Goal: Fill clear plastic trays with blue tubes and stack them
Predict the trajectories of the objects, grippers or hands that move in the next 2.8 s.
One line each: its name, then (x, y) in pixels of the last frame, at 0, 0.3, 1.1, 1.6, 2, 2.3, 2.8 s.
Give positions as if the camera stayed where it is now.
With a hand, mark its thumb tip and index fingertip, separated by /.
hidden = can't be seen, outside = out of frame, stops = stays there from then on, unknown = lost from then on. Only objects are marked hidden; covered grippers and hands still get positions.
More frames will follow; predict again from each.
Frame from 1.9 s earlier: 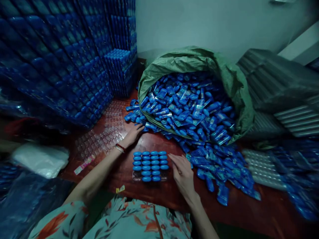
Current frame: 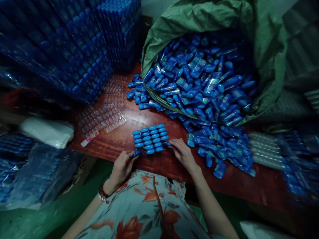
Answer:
blue tube: (137, 153) (135, 149) (138, 145) stops
blue tube: (167, 144) (165, 150) stops
blue tube: hidden hidden (145, 105) (145, 105) (145, 106) (143, 108) (122, 148)
blue tube: hidden hidden (202, 140) (200, 140) (198, 138) (183, 147) (169, 156)
left hand: (134, 157)/(135, 153) (130, 152)/(138, 146) (134, 148)/(141, 144) (137, 110)/(139, 107) (145, 109)/(143, 104) (142, 108)/(141, 109) (120, 151)/(119, 147)
right hand: (171, 146)/(167, 142) (168, 152)/(163, 151) (166, 154)/(160, 150) (201, 143)/(201, 136) (196, 138)/(196, 135) (188, 145)/(189, 143) (173, 161)/(171, 156)

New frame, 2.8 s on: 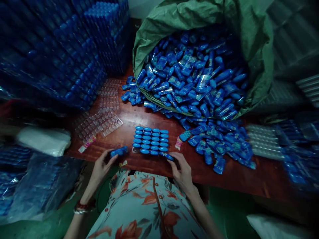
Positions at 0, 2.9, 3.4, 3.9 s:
clear plastic tray filled with blue tubes: (151, 141) hidden outside outside

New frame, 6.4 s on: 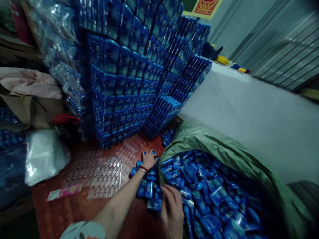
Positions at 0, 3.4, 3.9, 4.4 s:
bunch of loose blue tubes: (148, 179) hidden (147, 164) (139, 171)

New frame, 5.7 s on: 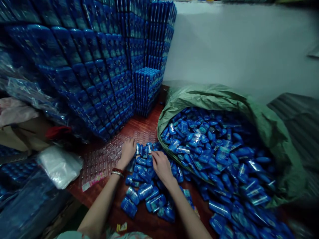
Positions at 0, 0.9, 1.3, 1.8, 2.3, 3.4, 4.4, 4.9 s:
clear plastic tray: (115, 153) (115, 153) (119, 155) (117, 157) (130, 178) outside (166, 238) (166, 238)
bunch of loose blue tubes: (147, 181) (144, 176) (145, 177) (147, 180) (154, 179) (155, 175) (156, 170) (156, 170)
left hand: (138, 142)/(139, 139) (126, 146)/(128, 141) (117, 147)/(120, 142) (115, 160)/(119, 155) (118, 194)/(125, 188) (173, 197)/(179, 182) (169, 206)/(175, 210) (171, 206)/(177, 197)
right hand: (153, 155)/(149, 150) (134, 141)/(133, 139) (134, 146)/(135, 142) (134, 149)/(134, 146) (157, 225)/(149, 209) outside (189, 217)/(177, 205) (210, 229)/(213, 221)

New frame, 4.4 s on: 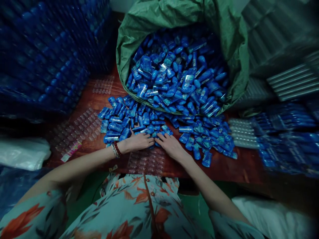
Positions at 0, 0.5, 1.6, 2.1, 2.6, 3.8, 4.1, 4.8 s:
blue tube: (149, 135) (146, 134) (148, 148) (145, 145) (147, 145) (145, 146) stops
blue tube: hidden (178, 143) (155, 152) (156, 154) (156, 155) (161, 135) (153, 146) (152, 147)
left hand: (148, 142)/(153, 143) (147, 141)/(151, 133) (139, 163)/(147, 153) (140, 151)/(140, 145) (139, 159)/(146, 153) (138, 161)/(145, 152) (138, 157)/(146, 148) (139, 153)/(147, 148)
right hand: (164, 143)/(155, 139) (177, 142)/(180, 137) (165, 160)/(157, 151) (163, 162)/(155, 156) (160, 163)/(155, 156) (168, 138)/(163, 133) (161, 151)/(155, 144) (154, 151)/(148, 147)

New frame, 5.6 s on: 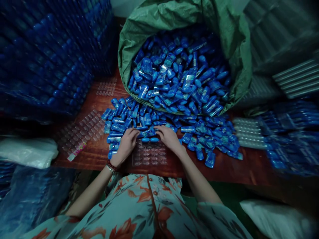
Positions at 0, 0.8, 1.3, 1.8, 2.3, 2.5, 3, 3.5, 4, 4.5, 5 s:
clear plastic tray: (150, 152) (150, 152) (147, 156) (147, 159) (145, 158) (145, 158) (147, 157) (146, 155) (147, 151) stops
blue tube: (141, 129) (136, 153) (143, 148) stops
blue tube: (157, 129) (161, 144) (151, 148) stops
blue tube: hidden (141, 133) (141, 133) (141, 133) (143, 132) (129, 140) (141, 156) (143, 155) (143, 151) stops
blue tube: (175, 142) (175, 142) (175, 142) (175, 142) (174, 144) (172, 152) (154, 156) (151, 155) (152, 149) stops
blue tube: hidden hidden hidden hidden hidden (158, 123) (158, 123) (158, 123) (158, 123) (159, 122) (133, 159)
blue tube: hidden (158, 129) (158, 129) (158, 129) (158, 129) (158, 129) (158, 129) (158, 129) (158, 129) (161, 133) (156, 161)
left hand: (139, 135)/(142, 133) (134, 157)/(136, 150) (140, 154)/(146, 149) (140, 153)/(147, 146) (142, 133)/(144, 131) (130, 142)/(131, 139) (135, 159)/(142, 155) (137, 160)/(140, 159) (140, 137)/(138, 139) (154, 124)/(158, 122) (131, 163)/(131, 158)
right hand: (157, 131)/(153, 128) (166, 151)/(162, 146) (158, 157)/(151, 152) (157, 155)/(152, 147) (175, 145)/(175, 141) (175, 157)/(173, 151) (161, 163)/(151, 156) (154, 162)/(149, 159) (167, 140)/(162, 137) (164, 136)/(163, 132) (164, 166)/(160, 161)

